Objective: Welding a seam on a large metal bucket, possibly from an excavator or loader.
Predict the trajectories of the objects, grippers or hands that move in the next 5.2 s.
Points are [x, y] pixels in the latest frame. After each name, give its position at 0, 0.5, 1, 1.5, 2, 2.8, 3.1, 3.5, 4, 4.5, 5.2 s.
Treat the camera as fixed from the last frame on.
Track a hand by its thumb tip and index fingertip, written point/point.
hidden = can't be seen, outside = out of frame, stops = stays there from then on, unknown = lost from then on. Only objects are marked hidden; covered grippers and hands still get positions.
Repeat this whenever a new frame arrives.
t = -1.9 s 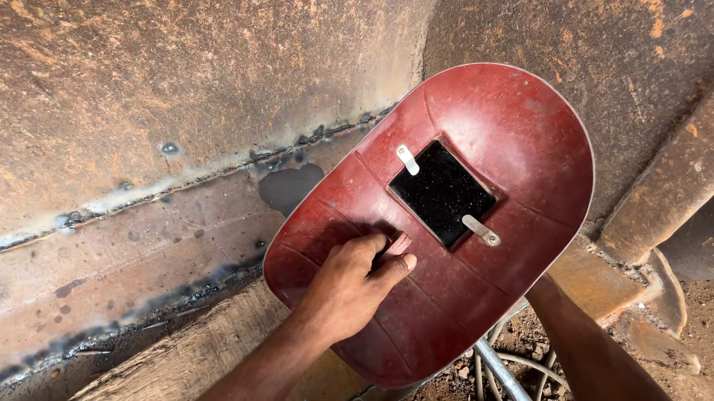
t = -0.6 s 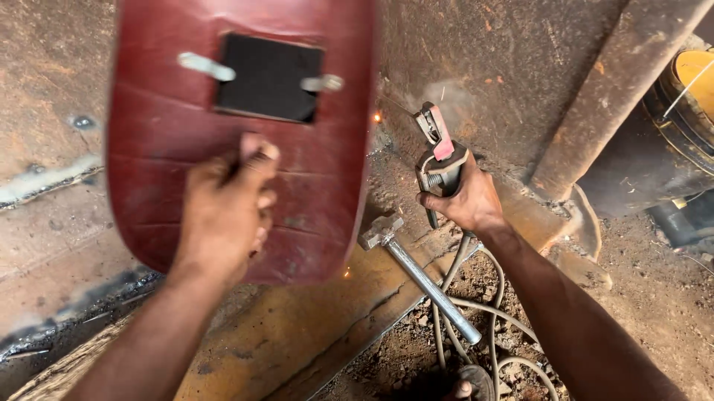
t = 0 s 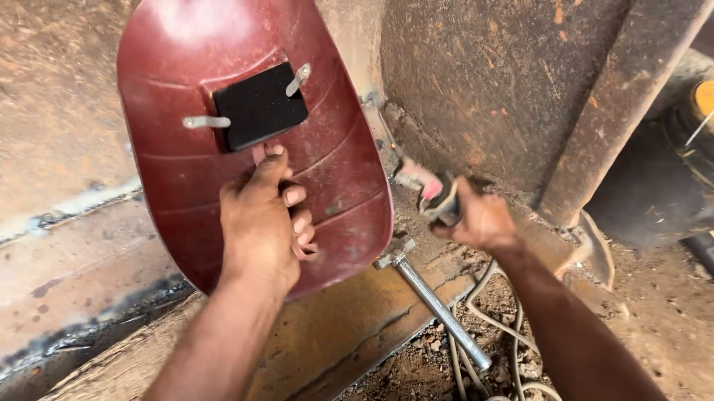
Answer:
red welding shield: [257, 136] [279, 147] [286, 150] [370, 191] [405, 212] [289, 147] [282, 152] [290, 152] [386, 196] [404, 211] [382, 179]
electrode holder with rod and cable: [437, 198] [424, 210] [425, 211] hidden hidden [414, 211] [420, 208] [421, 206] hidden hidden hidden
left hand: [278, 153]/[282, 178] [289, 163]/[292, 195] [300, 169]/[299, 206] [369, 216]/[363, 213] [402, 240]/[387, 238] [309, 180]/[312, 211] [291, 168]/[296, 205] [301, 170]/[303, 211] [376, 227]/[367, 219] [395, 242]/[377, 245] [379, 220]/[367, 214]
right hand: [436, 227]/[457, 188] [423, 241]/[441, 205] [424, 241]/[444, 204] [427, 236]/[441, 215] [423, 240]/[438, 213] [415, 243]/[432, 203] [419, 239]/[437, 196] [419, 236]/[440, 202] [421, 240]/[439, 215] [418, 242]/[437, 211] [415, 237]/[438, 194]

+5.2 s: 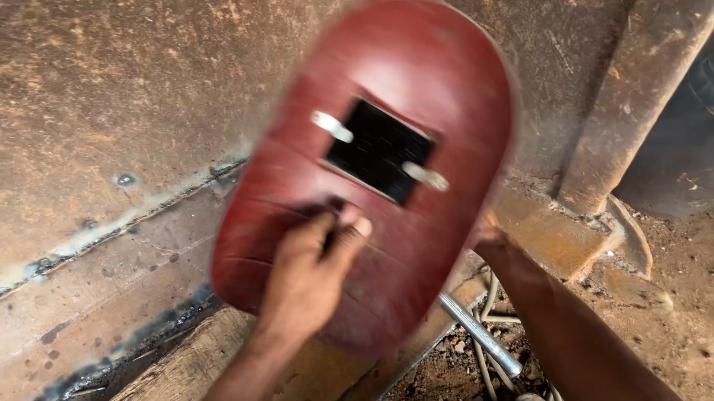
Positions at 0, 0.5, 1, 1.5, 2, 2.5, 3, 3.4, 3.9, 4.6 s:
red welding shield: [366, 183] [250, 164] [248, 162] [338, 181] [393, 209] [330, 171] [247, 172] [364, 194] [393, 210] [354, 184]
electrode holder with rod and cable: hidden [434, 185] [448, 177] [451, 178] [454, 180] [457, 181] [446, 176] hidden hidden hidden
left hand: [366, 227]/[356, 221] [264, 183]/[275, 223] [267, 179]/[276, 222] [336, 213]/[334, 209] [384, 245]/[369, 248] [341, 216]/[341, 224] [260, 187]/[273, 224] [355, 228]/[351, 226] [384, 247]/[373, 235] [357, 226]/[352, 225]
right hand: [417, 232]/[436, 184] [425, 217]/[449, 179] [430, 209]/[458, 168] [428, 201]/[453, 167] [427, 202]/[450, 166] [429, 204]/[451, 166] [429, 205]/[456, 168] [439, 202]/[450, 176] [440, 207]/[453, 179] [435, 207]/[454, 174]

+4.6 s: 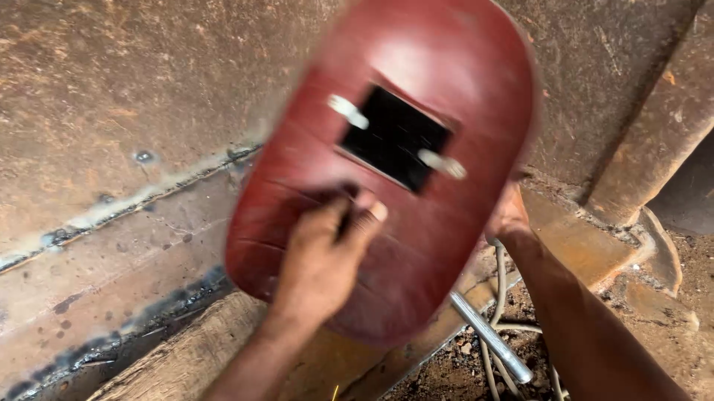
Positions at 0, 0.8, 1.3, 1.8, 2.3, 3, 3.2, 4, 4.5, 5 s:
red welding shield: [382, 170] [284, 145] [422, 198] [422, 202] [417, 203] [259, 149] [265, 151] [426, 195] [427, 199] [412, 194]
left hand: [382, 213]/[375, 213] [299, 168]/[304, 210] [402, 231]/[391, 219] [409, 241]/[392, 246] [405, 242]/[389, 236] [271, 164]/[286, 206] [278, 165]/[295, 208] [405, 232]/[394, 230] [414, 239]/[394, 249] [402, 234]/[387, 235]

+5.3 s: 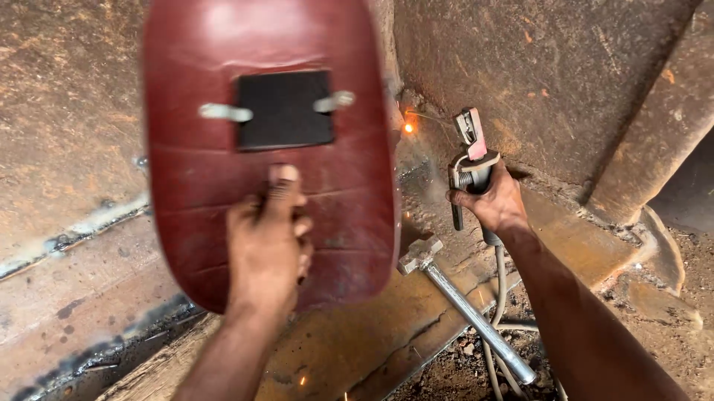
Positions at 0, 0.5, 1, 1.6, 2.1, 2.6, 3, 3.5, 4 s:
red welding shield: [271, 148] [252, 149] [257, 150] [384, 178] [417, 195] [397, 183] [270, 154] stops
left hand: [297, 177]/[310, 210] [260, 164]/[283, 206] [271, 165]/[290, 208] [376, 209]/[373, 233] [408, 230]/[393, 242] [389, 220]/[381, 224] [288, 170]/[304, 211] [286, 166]/[302, 211] [281, 165]/[299, 209]

